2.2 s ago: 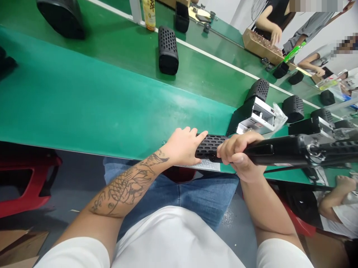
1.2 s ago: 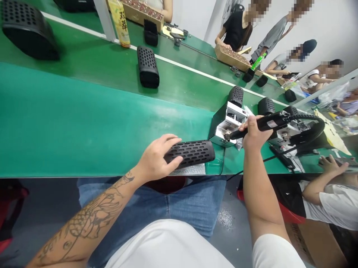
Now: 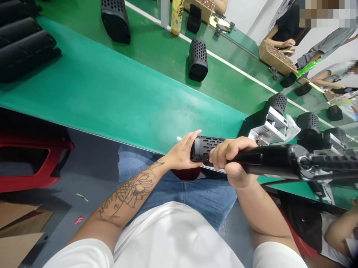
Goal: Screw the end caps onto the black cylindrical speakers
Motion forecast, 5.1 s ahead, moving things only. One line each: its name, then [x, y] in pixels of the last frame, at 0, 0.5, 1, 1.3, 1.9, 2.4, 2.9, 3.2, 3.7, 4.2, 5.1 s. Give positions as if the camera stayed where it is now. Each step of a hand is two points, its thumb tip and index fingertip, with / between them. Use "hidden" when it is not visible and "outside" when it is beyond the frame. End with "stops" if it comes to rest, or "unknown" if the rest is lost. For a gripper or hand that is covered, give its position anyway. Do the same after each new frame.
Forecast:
black electric screwdriver: [260, 160] [306, 168] [312, 136] [308, 143] [319, 159] outside [324, 178] [314, 174] [305, 170] [315, 138] [300, 169]
black perforated speaker: [213, 150] [222, 152] [251, 90] [253, 72] [252, 85] stops
black perforated speaker: [198, 60] [198, 60] [198, 60] [198, 60] [205, 63] [212, 153] stops
left hand: [202, 164]/[203, 130] [195, 162]/[199, 132] [212, 111]/[202, 90] [232, 94]/[223, 78] [205, 78]/[191, 64] [185, 161]/[196, 136] [186, 160]/[196, 136] [186, 162]/[196, 136] [187, 162]/[197, 136] [187, 163]/[197, 136] [191, 165]/[199, 138]
right hand: [225, 172]/[229, 162] [271, 175]/[256, 157] [308, 123]/[299, 132] [306, 133]/[298, 140] [304, 153]/[300, 153] outside/[355, 190] [310, 171]/[292, 169] [290, 167]/[282, 170] [284, 167]/[281, 171] [314, 123]/[301, 132] [270, 165]/[265, 167]

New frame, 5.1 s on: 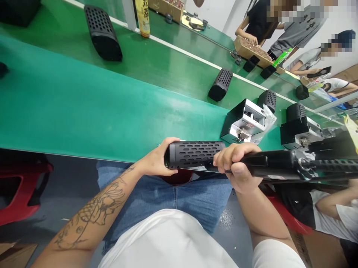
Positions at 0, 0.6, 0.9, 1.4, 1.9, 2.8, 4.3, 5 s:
black electric screwdriver: [263, 164] [249, 163] [303, 142] [286, 131] [257, 168] [215, 161] [319, 187] [304, 213]
black perforated speaker: [195, 155] [194, 156] [196, 153] [197, 153] [196, 154] [192, 154] [197, 147] [197, 147]
left hand: [175, 170]/[180, 141] [176, 170]/[179, 141] [176, 168]/[180, 141] [176, 166]/[181, 140] [180, 169]/[183, 140] [183, 168]/[183, 140] [209, 170]/[218, 156] [208, 170]/[208, 171]
right hand: [232, 165]/[236, 165] [211, 169]/[220, 167] [278, 130]/[269, 137] [281, 117]/[276, 127] [223, 181]/[223, 162] [172, 178]/[187, 167] [327, 193]/[298, 182] outside/[295, 215]

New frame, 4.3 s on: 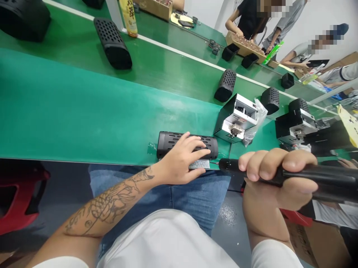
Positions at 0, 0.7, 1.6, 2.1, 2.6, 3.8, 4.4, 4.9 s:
black electric screwdriver: [296, 177] [282, 204] [278, 197] [281, 199] [275, 199] [260, 150] [276, 148] [274, 120]
left hand: [201, 168]/[209, 153] [200, 168]/[199, 169] [200, 169]/[208, 168] [197, 170]/[204, 172] [196, 170]/[203, 173] [174, 155]/[181, 145] [177, 157]/[179, 144] [171, 165]/[164, 132]
right hand: [301, 182]/[279, 173] [282, 264]/[275, 207] [280, 227]/[275, 200] [311, 259]/[273, 200] [296, 252]/[274, 211] [232, 148]/[243, 153] [261, 142]/[260, 146] [264, 107]/[261, 118]

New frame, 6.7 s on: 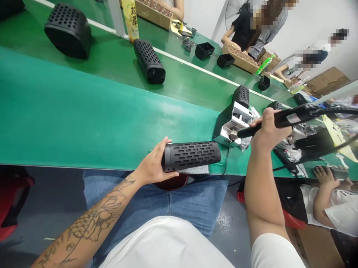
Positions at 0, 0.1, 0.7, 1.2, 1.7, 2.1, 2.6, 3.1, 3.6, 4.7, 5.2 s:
black electric screwdriver: [277, 121] [270, 122] [267, 128] [275, 178] [209, 165] [203, 167] [241, 153] [269, 125] [274, 140] [304, 170] [272, 162]
black perforated speaker: [191, 156] [191, 156] [190, 156] [192, 155] [186, 156] [188, 156] [187, 157] [196, 89] [203, 83] [212, 89] [212, 89]
black perforated speaker: [149, 62] [149, 62] [149, 62] [149, 62] [149, 62] [149, 62] [149, 62] [149, 62] [149, 62] [195, 156] [193, 156]
left hand: [177, 173]/[166, 138] [175, 173]/[168, 138] [175, 171]/[172, 140] [177, 173]/[174, 140] [180, 173]/[176, 140] [182, 173]/[177, 139] [177, 173]/[174, 142] [192, 104]/[178, 86] [201, 90]/[189, 75] [165, 167]/[175, 148] [166, 169]/[174, 148]
right hand: [271, 104]/[266, 117] [267, 105]/[262, 118] [263, 112]/[260, 123] [286, 183]/[264, 171] [177, 174]/[192, 167] [165, 179]/[185, 172] [215, 163]/[216, 159] [261, 115]/[261, 122] [262, 133]/[264, 137] [293, 164]/[279, 160] [258, 157]/[249, 156]

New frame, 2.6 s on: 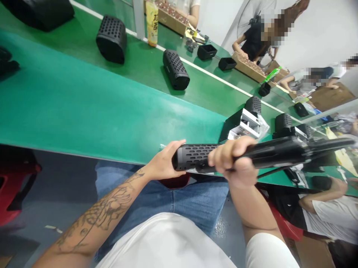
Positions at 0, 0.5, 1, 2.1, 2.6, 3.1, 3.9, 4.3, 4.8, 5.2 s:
black electric screwdriver: [260, 155] [277, 133] [282, 147] [311, 175] [281, 166] [272, 164] [276, 136] [285, 175] [258, 164] [257, 167]
black perforated speaker: [197, 157] [208, 93] [214, 87] [227, 97] stops
black perforated speaker: [176, 70] [176, 70] [176, 70] [205, 156] [203, 155] [203, 155] [204, 154] [203, 154] [200, 155] [200, 155]
left hand: [184, 172]/[185, 141] [202, 107]/[190, 89] [210, 94]/[201, 79] [173, 165]/[185, 147] [174, 166]/[185, 147] [176, 166]/[185, 146] [178, 168]/[183, 141] [181, 169]/[186, 141] [182, 170]/[187, 143] [183, 170]/[187, 144]
right hand: [237, 161]/[234, 159] [271, 123]/[269, 130] [271, 140]/[271, 144] [303, 169]/[288, 165] [269, 161]/[259, 160] [254, 163]/[253, 165] [273, 123]/[268, 132] [278, 181]/[260, 170] [237, 164]/[238, 166] [229, 168]/[233, 168]

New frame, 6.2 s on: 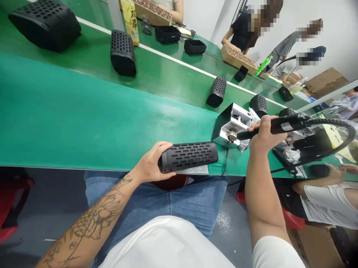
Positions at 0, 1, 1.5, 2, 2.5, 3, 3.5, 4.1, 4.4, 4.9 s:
black electric screwdriver: [274, 127] [208, 167] [196, 173] [218, 161] [264, 126] [294, 158] [259, 158] [250, 154] [282, 138] [270, 131]
black perforated speaker: [189, 156] [186, 156] [186, 157] [184, 155] [186, 160] [184, 151] [184, 152] [185, 151] [186, 152] [189, 153]
left hand: [173, 170]/[173, 144] [179, 173]/[176, 145] [178, 171]/[178, 146] [178, 171]/[168, 149] [192, 187]/[210, 187] [189, 165]/[197, 142] [190, 164]/[198, 142] [191, 165]/[198, 142] [193, 165]/[198, 142] [178, 166]/[183, 139]
right hand: [268, 112]/[263, 120] [187, 189]/[190, 161] [159, 199]/[179, 176] [188, 180]/[194, 162] [261, 114]/[257, 121] [287, 157]/[268, 152] [241, 160]/[240, 159] [227, 161]/[233, 158] [268, 129]/[265, 131] [262, 118]/[260, 126]

